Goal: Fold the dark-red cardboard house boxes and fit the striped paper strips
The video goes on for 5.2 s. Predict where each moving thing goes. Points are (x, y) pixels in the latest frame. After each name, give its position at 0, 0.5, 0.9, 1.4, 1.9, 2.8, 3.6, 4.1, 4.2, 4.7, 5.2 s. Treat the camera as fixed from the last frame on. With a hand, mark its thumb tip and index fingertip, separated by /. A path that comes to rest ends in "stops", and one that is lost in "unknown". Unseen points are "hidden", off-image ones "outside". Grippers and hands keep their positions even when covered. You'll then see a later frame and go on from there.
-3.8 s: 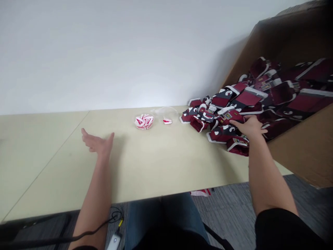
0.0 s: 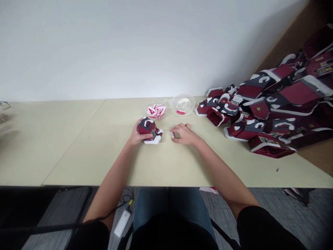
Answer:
dark-red cardboard house box: (149, 130) (153, 133) (154, 133) (152, 133) (141, 135) (143, 140) (63, 114) (23, 121) hidden hidden hidden
dark-red cardboard house box: (229, 109) (229, 109) (229, 109) (229, 109) (229, 109) (229, 109) (229, 109) (231, 104) (232, 103) (233, 104) (161, 145)
red-and-white striped paper strip: (173, 135) (161, 134) (160, 134) (159, 134) (161, 133) (159, 136) hidden hidden hidden hidden hidden
left hand: (152, 136)/(147, 119) (157, 142)/(152, 121) (158, 144)/(152, 118) (159, 144)/(152, 120) (161, 145)/(155, 125) (158, 145)/(153, 125) (128, 131)/(115, 120) (146, 130)/(142, 120) (147, 130)/(141, 120) (152, 130)/(147, 121) (160, 149)/(159, 126)
right hand: (172, 140)/(170, 134) (158, 138)/(160, 131) (157, 138)/(159, 130) (158, 138)/(157, 130) (159, 138)/(159, 129) (157, 143)/(160, 133) (165, 134)/(166, 130) (215, 105)/(226, 101) (218, 104)/(234, 101) (225, 106)/(239, 93) (165, 143)/(150, 127)

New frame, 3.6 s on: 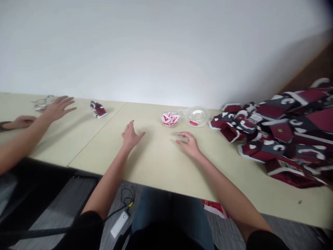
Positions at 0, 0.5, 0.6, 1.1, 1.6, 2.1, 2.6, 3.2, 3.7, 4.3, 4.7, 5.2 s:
dark-red cardboard house box: (98, 110) (73, 111) hidden hidden hidden hidden hidden hidden hidden hidden hidden hidden
dark-red cardboard house box: (246, 126) (250, 121) (251, 120) (251, 120) (171, 149) (163, 138) (165, 138) (166, 138) (164, 134) (167, 134) stops
red-and-white striped paper strip: hidden hidden hidden hidden hidden hidden (194, 123) (195, 123) (174, 134) (174, 134) (172, 135) (171, 135)
left hand: (144, 132)/(134, 121) (160, 134)/(157, 124) (161, 134)/(157, 124) (166, 135)/(162, 126) (171, 153)/(173, 132) (170, 142)/(164, 130) (168, 142)/(164, 128) (167, 141)/(164, 129) (167, 137)/(163, 128) (168, 138)/(163, 128) (170, 139)/(163, 125) (171, 140)/(164, 126)
right hand: (177, 140)/(179, 136) (232, 120)/(245, 117) (235, 120)/(254, 118) (243, 123)/(260, 111) (178, 148)/(165, 132) (192, 124)/(194, 123) (191, 127)/(195, 125) (188, 122)/(192, 122) (169, 137)/(173, 130) stops

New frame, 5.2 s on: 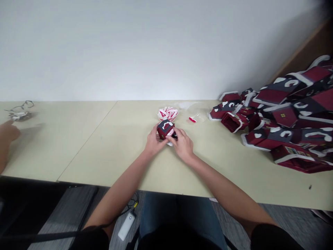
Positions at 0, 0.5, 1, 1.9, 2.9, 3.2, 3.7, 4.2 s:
dark-red cardboard house box: (166, 131) (167, 131) (168, 132) (165, 131) (74, 131) (71, 132) hidden hidden
left hand: (170, 138)/(161, 124) (170, 138)/(161, 124) (171, 139)/(162, 125) (168, 132)/(159, 128) (133, 122)/(114, 117) (151, 129)/(149, 126) (155, 131)/(155, 130) (156, 131)/(156, 129)
right hand: (168, 135)/(171, 128) (167, 135)/(171, 127) (167, 134)/(171, 127) (172, 131)/(169, 127) (181, 129)/(181, 125) (195, 126)/(194, 123) (291, 102)/outside (296, 108)/outside

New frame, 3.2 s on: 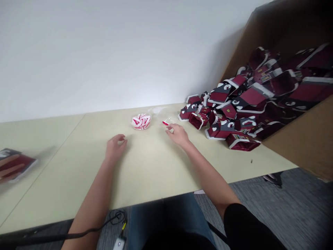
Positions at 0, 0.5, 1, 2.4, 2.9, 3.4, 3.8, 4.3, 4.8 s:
dark-red cardboard house box: hidden (260, 99) (258, 100) (141, 138) (140, 142) (136, 142) stops
dark-red cardboard house box: hidden hidden hidden (227, 95) (224, 102) (221, 108) (218, 114) (220, 115) (220, 115)
left hand: (126, 141)/(124, 138) (131, 142)/(131, 141) (131, 142)/(132, 139) (144, 146)/(133, 133) (142, 148)/(130, 131) (141, 145)/(127, 130) (140, 143)/(128, 129) (139, 142)/(130, 131) (140, 144)/(134, 132)
right hand: (167, 130)/(167, 128) (230, 103)/(256, 84) (234, 106)/(263, 82) (211, 94)/(217, 84) unknown

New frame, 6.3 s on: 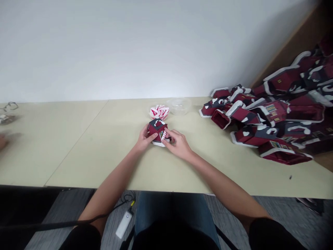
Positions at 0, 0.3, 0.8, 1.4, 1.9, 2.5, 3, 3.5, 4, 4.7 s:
dark-red cardboard house box: (158, 132) (159, 133) (161, 133) (160, 133) (159, 135) (91, 126) (15, 139) hidden hidden hidden
left hand: (157, 134)/(156, 125) (159, 135)/(156, 125) (161, 138)/(156, 123) (161, 139)/(157, 125) (162, 141)/(158, 127) (109, 126)/(84, 125) (123, 125)/(113, 117) (161, 128)/(163, 116) (164, 130)/(161, 120) (165, 130)/(160, 126)
right hand: (163, 140)/(162, 130) (164, 137)/(166, 127) (165, 137)/(165, 129) (165, 138)/(166, 130) (165, 139)/(167, 133) (167, 138)/(172, 128) (168, 138)/(170, 133) (169, 139)/(167, 134) stops

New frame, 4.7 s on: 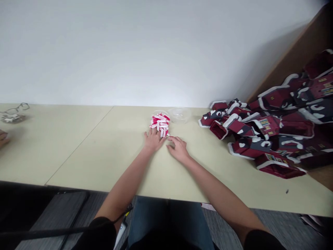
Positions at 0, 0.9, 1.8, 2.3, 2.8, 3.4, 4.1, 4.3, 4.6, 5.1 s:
dark-red cardboard house box: (211, 119) (211, 119) (172, 142) (135, 142) (129, 133) (143, 137) (145, 138) stops
left hand: (165, 137)/(161, 133) (163, 134)/(160, 135) (151, 128)/(151, 130) (133, 137)/(139, 134) (127, 133)/(125, 124) (144, 141)/(142, 127) (147, 142)/(146, 129) (147, 143)/(145, 128) (147, 140)/(146, 128) (147, 139)/(146, 131)
right hand: (169, 146)/(167, 140) (198, 128)/(200, 124) (180, 148)/(173, 146) (157, 137)/(150, 136) (153, 141)/(150, 143) (153, 134)/(156, 130) (152, 138)/(151, 137) (152, 138)/(151, 138) (152, 137)/(153, 136) (152, 136)/(154, 136)

